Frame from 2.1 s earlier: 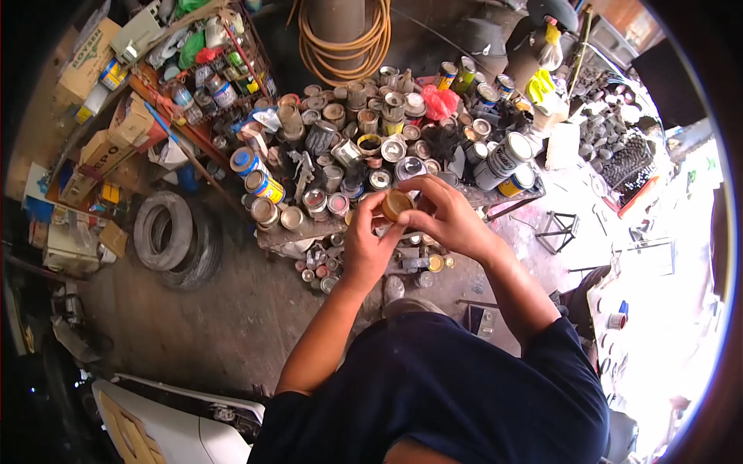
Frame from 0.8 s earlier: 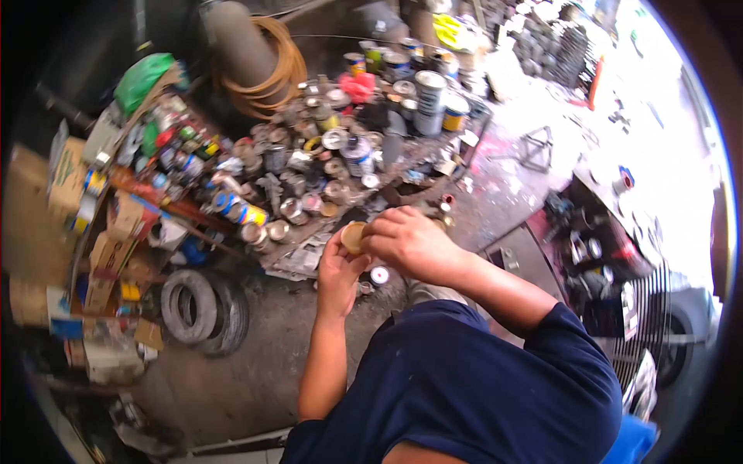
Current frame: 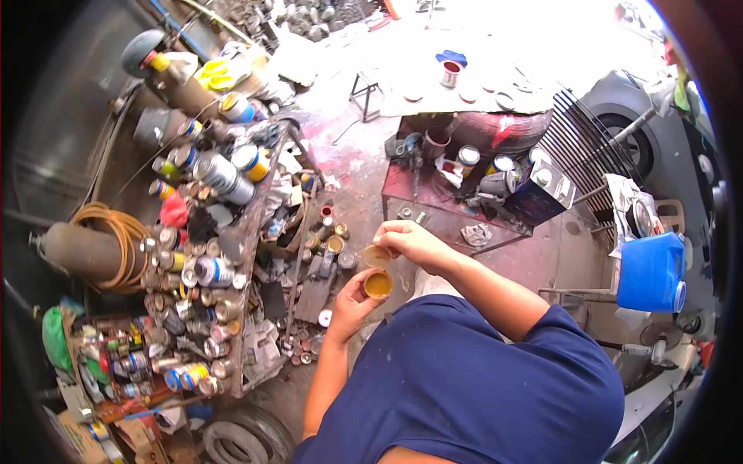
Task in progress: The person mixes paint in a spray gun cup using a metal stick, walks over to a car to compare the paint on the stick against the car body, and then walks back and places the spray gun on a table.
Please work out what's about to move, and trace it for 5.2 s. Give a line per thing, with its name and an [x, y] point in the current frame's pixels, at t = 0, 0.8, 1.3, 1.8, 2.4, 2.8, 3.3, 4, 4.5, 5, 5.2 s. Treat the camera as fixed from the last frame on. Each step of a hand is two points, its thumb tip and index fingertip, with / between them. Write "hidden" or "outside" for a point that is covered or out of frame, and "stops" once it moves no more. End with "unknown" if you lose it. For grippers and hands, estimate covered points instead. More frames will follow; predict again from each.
small plastic tub of yellow paint with hinged lid: [377, 283] [432, 150] [432, 135] [430, 124] [434, 119] [437, 114] [437, 112] [438, 111] [437, 111] [435, 115] [433, 116]
flat metal stirring stick: hidden hidden [456, 119] [455, 118] [469, 120] [472, 115] [474, 115] [474, 115] [472, 117] stops
left hand: [384, 295]/[377, 270] [442, 160]/[428, 143] [439, 142]/[427, 131] [434, 133]/[423, 119] [438, 127]/[429, 114] [440, 122]/[431, 109] [439, 120]/[432, 106] [439, 119]/[432, 105] [440, 120]/[431, 106] [441, 123]/[430, 113] [442, 124]/[430, 116]
right hand: [376, 241]/[378, 250] [460, 140]/[462, 136] [456, 123]/[461, 123] [460, 116]/[463, 119] [492, 117]/[488, 121] [496, 113]/[493, 117] [495, 114]/[492, 119] [496, 115]/[492, 119] stops

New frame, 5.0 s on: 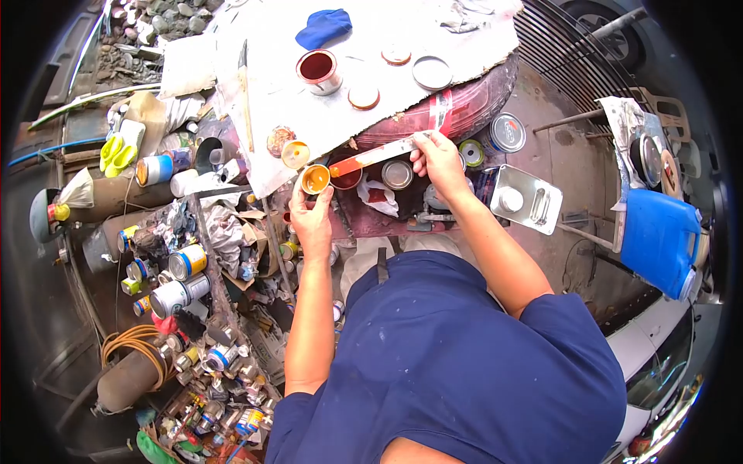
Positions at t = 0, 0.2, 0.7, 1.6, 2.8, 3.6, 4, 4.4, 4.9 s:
small plastic tub of yellow paint with hinged lid: [316, 179] [315, 180] [325, 189] [321, 219] stops
flat metal stirring stick: [371, 157] [372, 158] [350, 165] [344, 173] [341, 175] [365, 254] [340, 348] [356, 409] [360, 422]
spray gun with metal cup: [342, 177] [342, 177] [342, 177] [342, 177] [345, 175] [338, 253] [321, 359] [336, 416] [352, 427]
left hand: [328, 188]/[310, 173] [331, 187]/[313, 173] [340, 196]/[318, 182] [329, 225]/[311, 215] [337, 195]/[328, 188] [344, 283]/[316, 271] [340, 374]/[311, 378] [355, 427]/[333, 433] [370, 434]/[351, 441]
right hand: [417, 135]/[413, 143] [418, 137]/[414, 144] [361, 164]/[362, 159] [349, 168]/[352, 163] [349, 177]/[351, 172] [380, 258]/[372, 249] [356, 348]/[345, 343] [368, 403]/[357, 402] [374, 418]/[362, 418]

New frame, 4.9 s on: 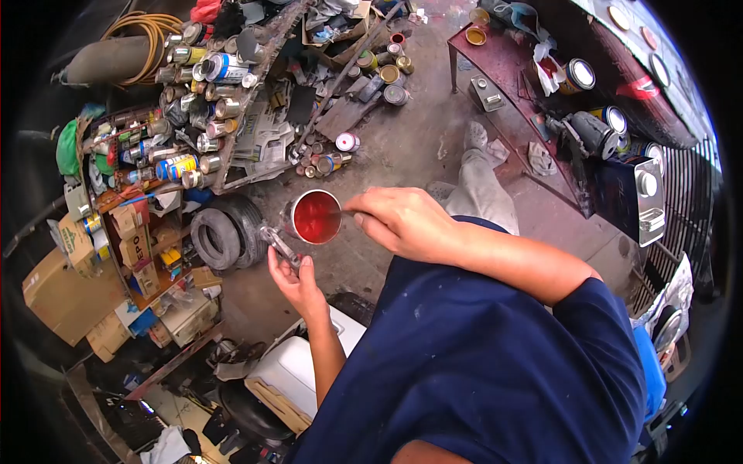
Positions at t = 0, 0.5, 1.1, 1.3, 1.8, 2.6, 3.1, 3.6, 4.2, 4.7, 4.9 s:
flat metal stirring stick: [342, 211] [320, 225] [372, 224] [369, 232] [347, 241] [233, 304] [314, 298] [369, 223] [429, 89] [548, 36] [571, 36]
spray gun with metal cup: [301, 223] [289, 233] [318, 258] [323, 263] [326, 289] [297, 333] [313, 284] [329, 215] [374, 96] [490, 45] [529, 40]
left hand: [306, 258]/[272, 247] [306, 261]/[268, 251] [336, 274]/[314, 261] [337, 280]/[320, 264] [333, 307]/[321, 283] [308, 345]/[300, 316] [324, 305]/[301, 282] [330, 249]/[298, 225] [354, 155]/[316, 131] [462, 74]/[441, 52] [512, 60]/[496, 43]
right hand: [367, 222]/[353, 206] [358, 230]/[340, 217] [419, 195]/[409, 194] [414, 199]/[403, 200] [354, 171]/[363, 186] [152, 254]/[183, 263] [312, 311]/[325, 288] [391, 242]/[385, 221] [465, 102]/[453, 90] [565, 50]/[559, 45] [584, 49]/[580, 46]

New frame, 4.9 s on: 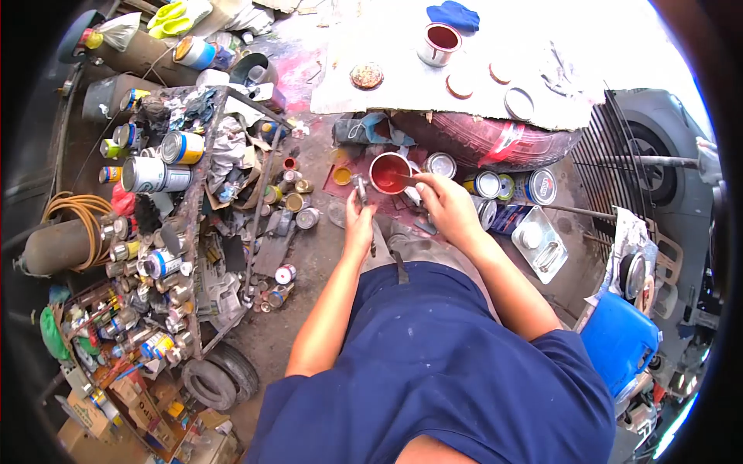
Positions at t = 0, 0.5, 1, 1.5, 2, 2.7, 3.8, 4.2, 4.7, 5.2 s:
small plastic tub of yellow paint with hinged lid: [341, 176] [341, 176] [341, 176] [341, 176] [339, 178] [389, 141] [401, 137] [404, 135] [405, 134] [399, 136]
flat metal stirring stick: [406, 179] [416, 157] [420, 149] [422, 149] [438, 152] [458, 153] [465, 150] [457, 150] stops
spray gun with metal cup: [380, 179] [385, 157] [392, 153] stops
left hand: [372, 206]/[356, 188] [382, 181]/[369, 167] [388, 176]/[368, 171] [349, 190]/[325, 173] [353, 180]/[334, 172] [401, 153]/[384, 129] [409, 149]/[403, 123] [411, 148]/[406, 122] [411, 146]/[407, 120] [410, 152]/[393, 125]
right hand: [420, 188]/[418, 180] [431, 164]/[431, 159] [441, 153]/[437, 153] [450, 152]/[444, 151] [483, 153]/[471, 156] [508, 156]/[495, 158] [508, 153]/[495, 157] [502, 155]/[488, 158] stops

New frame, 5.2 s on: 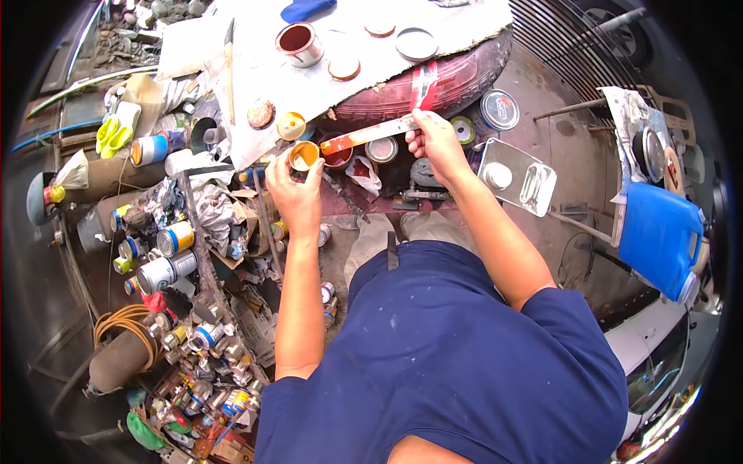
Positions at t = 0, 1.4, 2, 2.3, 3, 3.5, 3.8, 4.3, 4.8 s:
small plastic tub of yellow paint with hinged lid: [304, 155] [302, 203] [310, 197] stops
flat metal stirring stick: [367, 135] [341, 149] [333, 142] [334, 147] [330, 154] [352, 217] [330, 286] [346, 386] [370, 433]
spray gun with metal cup: [336, 160] [336, 160] [336, 160] [336, 160] [331, 163] [337, 228] [313, 293] [336, 383] [363, 428]
left hand: [321, 164]/[291, 151] [313, 204]/[291, 200] [317, 201]/[293, 196] [335, 188]/[305, 188] [338, 186]/[321, 185] [341, 255]/[308, 250] [325, 314]/[296, 318] [356, 395]/[338, 403] [383, 435]/[366, 445]
right hand: [417, 112]/[406, 121] [344, 150]/[347, 146] [339, 141]/[346, 138] [340, 145]/[345, 141] [345, 160]/[341, 150] [382, 228]/[366, 217] [356, 286]/[341, 279] [362, 378]/[350, 379] [385, 424]/[374, 427]

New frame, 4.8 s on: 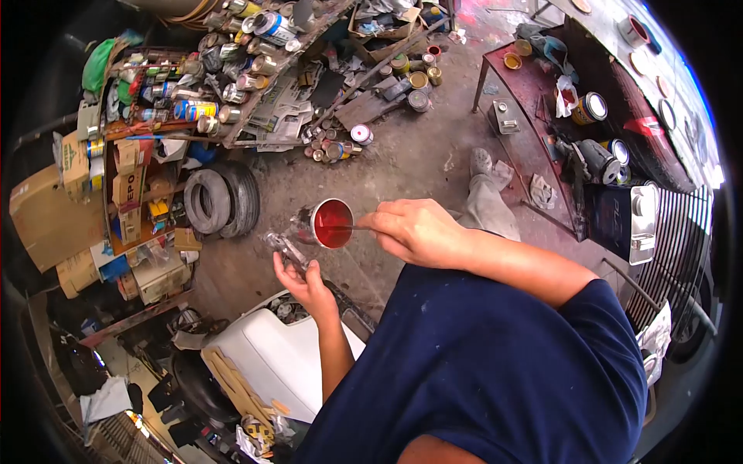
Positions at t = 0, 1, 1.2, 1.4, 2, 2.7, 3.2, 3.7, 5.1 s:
flat metal stirring stick: [348, 227] [348, 217] [356, 225] [361, 227] [301, 242] [281, 268] [302, 290] [344, 285] [326, 273]
spray gun with metal cup: [311, 229] [299, 246] [313, 249] [327, 256] [339, 286] [340, 292] [334, 281] [328, 264] [308, 265]
left hand: [311, 264]/[277, 254] [310, 273]/[274, 268] [320, 276]/[294, 268] [327, 284]/[312, 271] [327, 316]/[324, 289] [330, 322]/[328, 295] [330, 311]/[316, 289] [331, 297]/[305, 281] [317, 295]/[301, 288]
right hand: [382, 237]/[367, 225] [371, 201]/[369, 204] [387, 196]/[384, 201] [387, 177]/[386, 190] [248, 168]/[273, 184] [216, 200]/[236, 215] [286, 281]/[314, 265] [364, 296]/[355, 280] [347, 280]/[337, 267]

